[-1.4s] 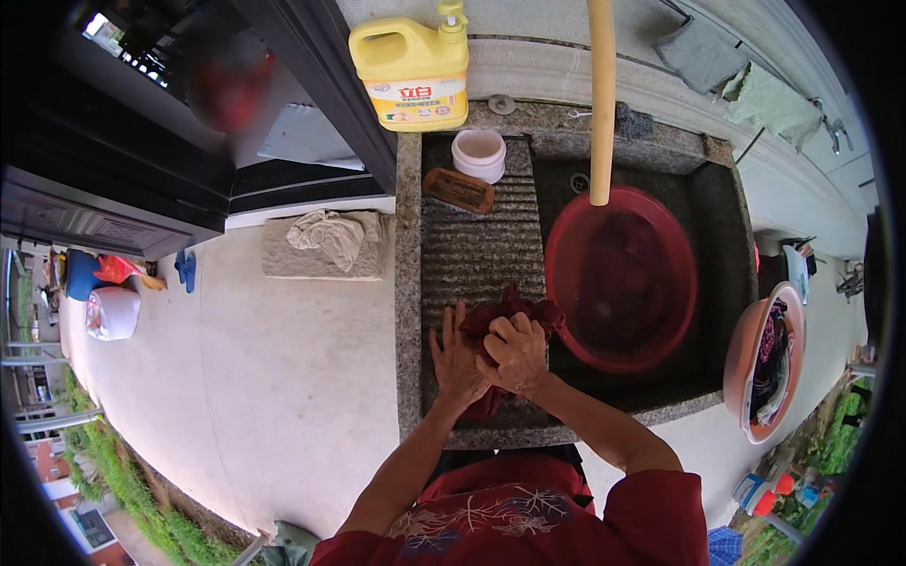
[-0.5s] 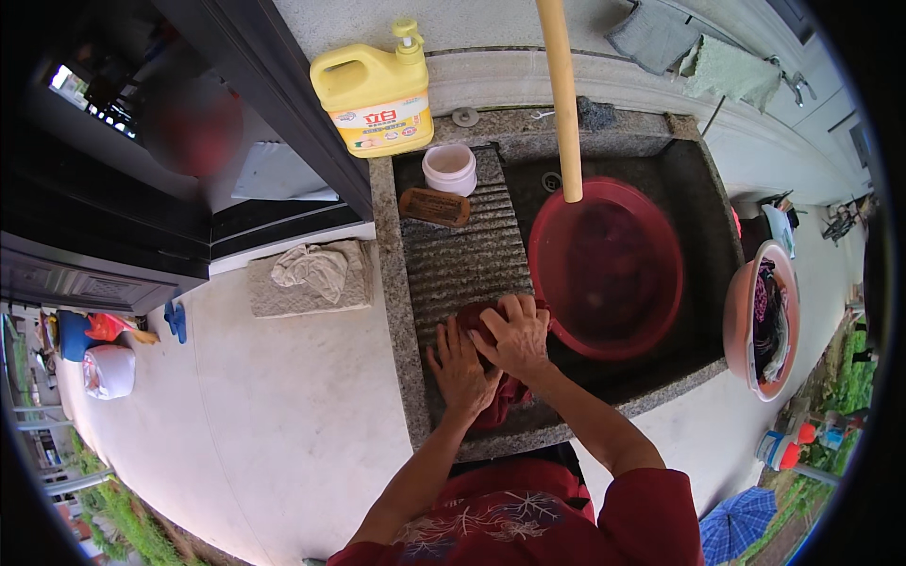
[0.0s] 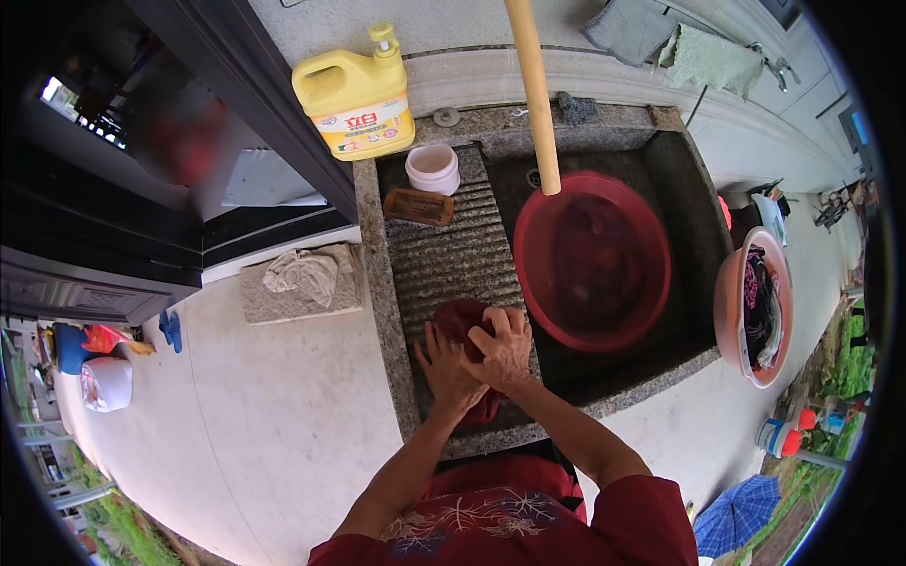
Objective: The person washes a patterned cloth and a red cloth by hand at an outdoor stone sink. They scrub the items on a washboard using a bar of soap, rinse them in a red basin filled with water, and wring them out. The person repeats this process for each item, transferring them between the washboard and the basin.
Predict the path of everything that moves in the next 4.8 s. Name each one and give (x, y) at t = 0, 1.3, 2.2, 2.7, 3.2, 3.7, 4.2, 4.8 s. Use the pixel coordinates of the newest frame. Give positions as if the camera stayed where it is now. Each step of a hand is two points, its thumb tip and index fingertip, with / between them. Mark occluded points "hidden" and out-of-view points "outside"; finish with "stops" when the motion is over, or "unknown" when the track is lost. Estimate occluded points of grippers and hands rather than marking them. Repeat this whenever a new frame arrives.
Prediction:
dark red cloth: (470, 351) (493, 341) (487, 333) (489, 317) (481, 321) (480, 317) (478, 320) (485, 333)
left hand: (503, 362)/(454, 322) (512, 362)/(468, 318) (505, 348)/(460, 321) (509, 346)/(457, 317) (508, 334)/(474, 319) (513, 354)/(495, 345) (520, 345)/(473, 313) (522, 381)/(496, 343)
right hand: (470, 328)/(480, 320) (465, 285)/(469, 269) (455, 273)/(463, 266) (482, 251)/(492, 246) (578, 270)/(561, 272) (574, 263)/(553, 269) (517, 282)/(500, 281) (466, 277)/(469, 274)

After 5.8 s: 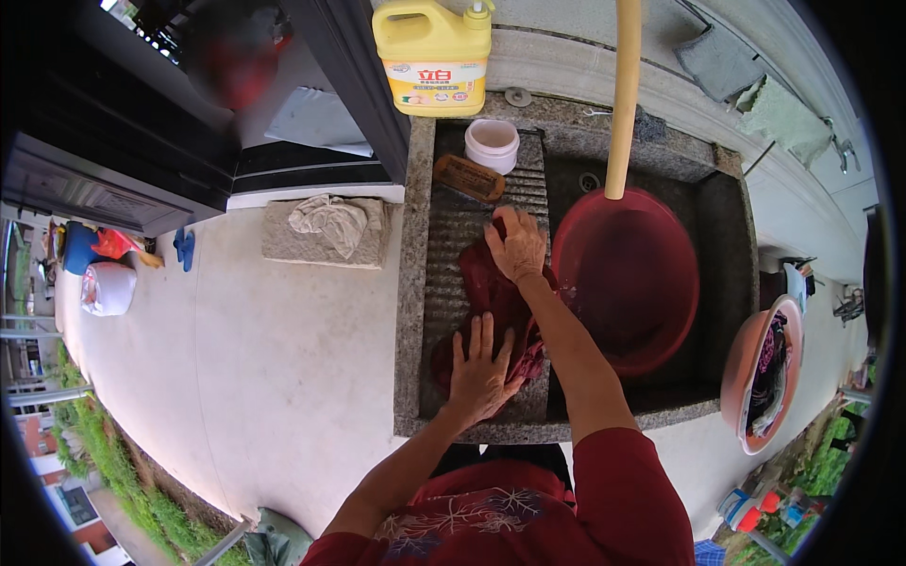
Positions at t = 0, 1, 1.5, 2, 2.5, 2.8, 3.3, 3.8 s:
dark red cloth: (495, 304) (477, 345) (486, 374) (476, 335) (498, 335) (492, 327) (491, 328) (499, 324)
left hand: (523, 378)/(509, 333) (477, 291)/(467, 289) (484, 355)/(477, 347) (470, 295)/(460, 285) (445, 297)/(452, 311) (491, 351)/(450, 297) (479, 347)/(447, 307) (496, 283)/(478, 253)
right hand: (485, 240)/(493, 229) (484, 270)/(495, 277) (486, 353)/(496, 348) (483, 268)/(493, 278) (538, 261)/(538, 276) (490, 295)/(504, 287) (512, 237)/(508, 249) (598, 272)/(580, 268)

